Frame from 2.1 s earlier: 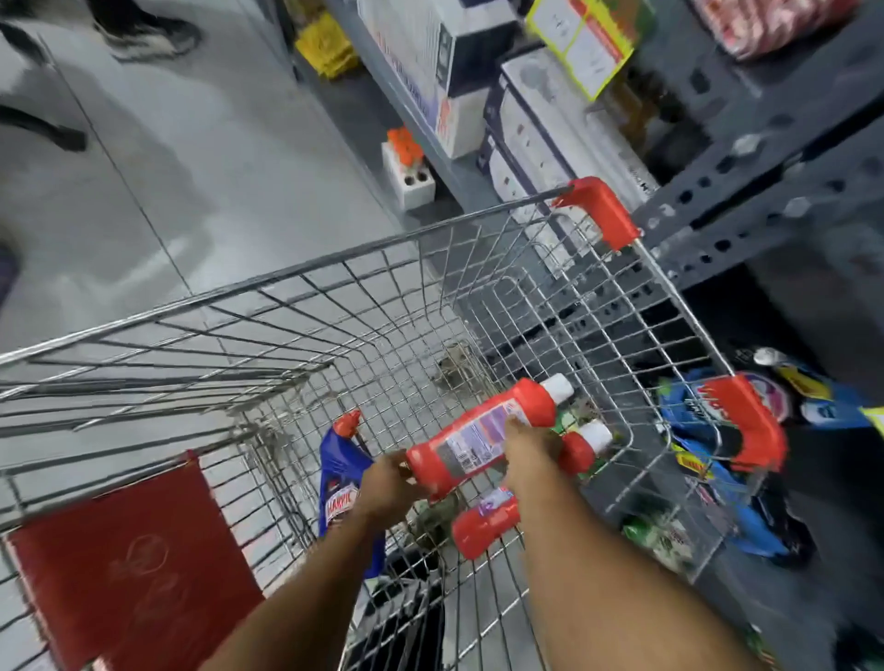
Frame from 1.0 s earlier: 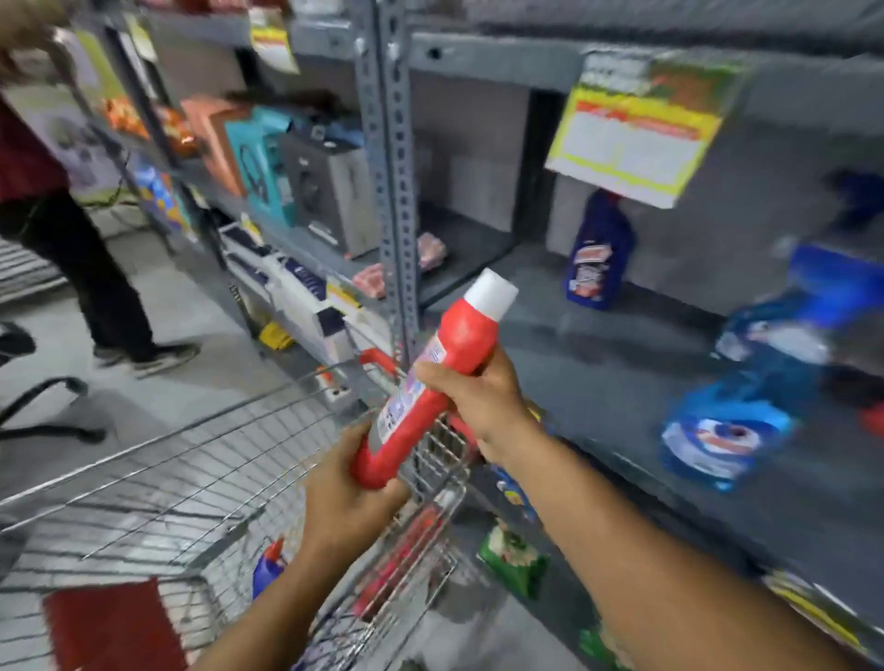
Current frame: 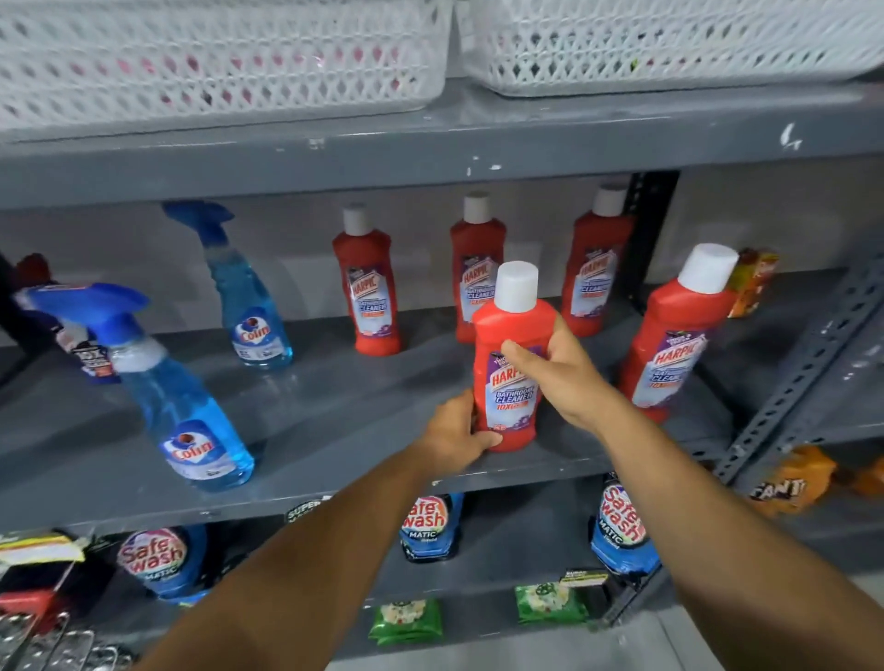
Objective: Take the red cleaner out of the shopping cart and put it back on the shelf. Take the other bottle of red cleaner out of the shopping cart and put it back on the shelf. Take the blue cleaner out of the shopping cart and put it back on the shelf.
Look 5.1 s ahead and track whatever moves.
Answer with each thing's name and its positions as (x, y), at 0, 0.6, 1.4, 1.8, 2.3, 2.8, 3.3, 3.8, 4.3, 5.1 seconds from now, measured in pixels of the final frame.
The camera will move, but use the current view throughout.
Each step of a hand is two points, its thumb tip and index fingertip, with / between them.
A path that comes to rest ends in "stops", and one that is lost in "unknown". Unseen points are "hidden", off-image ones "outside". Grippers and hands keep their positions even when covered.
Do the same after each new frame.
red Harpic bottle with white cap: (511, 367) (527, 356) stops
red Harpic bottle with white cap: outside outside outside outside outside outside (251, 435) (416, 376) hidden hidden
left hand: (501, 438)/(492, 396) (457, 433)/(441, 386) outside outside outside outside (261, 542)/(253, 498) (419, 452)/(400, 417) outside outside
right hand: (500, 345)/(512, 313) (564, 315)/(590, 295) outside outside outside outside (218, 401)/(214, 350) (406, 336)/(407, 294) (28, 486)/(8, 472) outside

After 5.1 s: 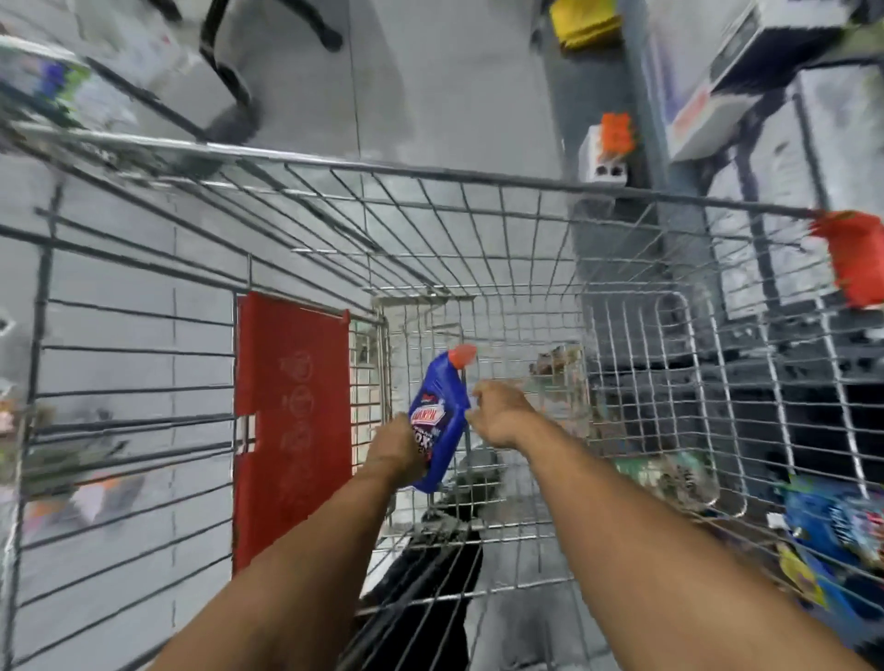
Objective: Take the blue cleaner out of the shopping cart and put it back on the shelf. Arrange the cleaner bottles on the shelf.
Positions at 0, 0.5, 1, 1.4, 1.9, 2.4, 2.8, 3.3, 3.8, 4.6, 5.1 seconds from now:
dark blue Harpic bottle with orange cap: (437, 419) (448, 424) (814, 510) hidden hidden outside outside outside outside outside hidden
left hand: (431, 464)/(415, 439) (450, 487)/(435, 435) (680, 570)/(719, 477) unknown
right hand: (467, 412)/(468, 407) (451, 408)/(459, 400) outside unknown

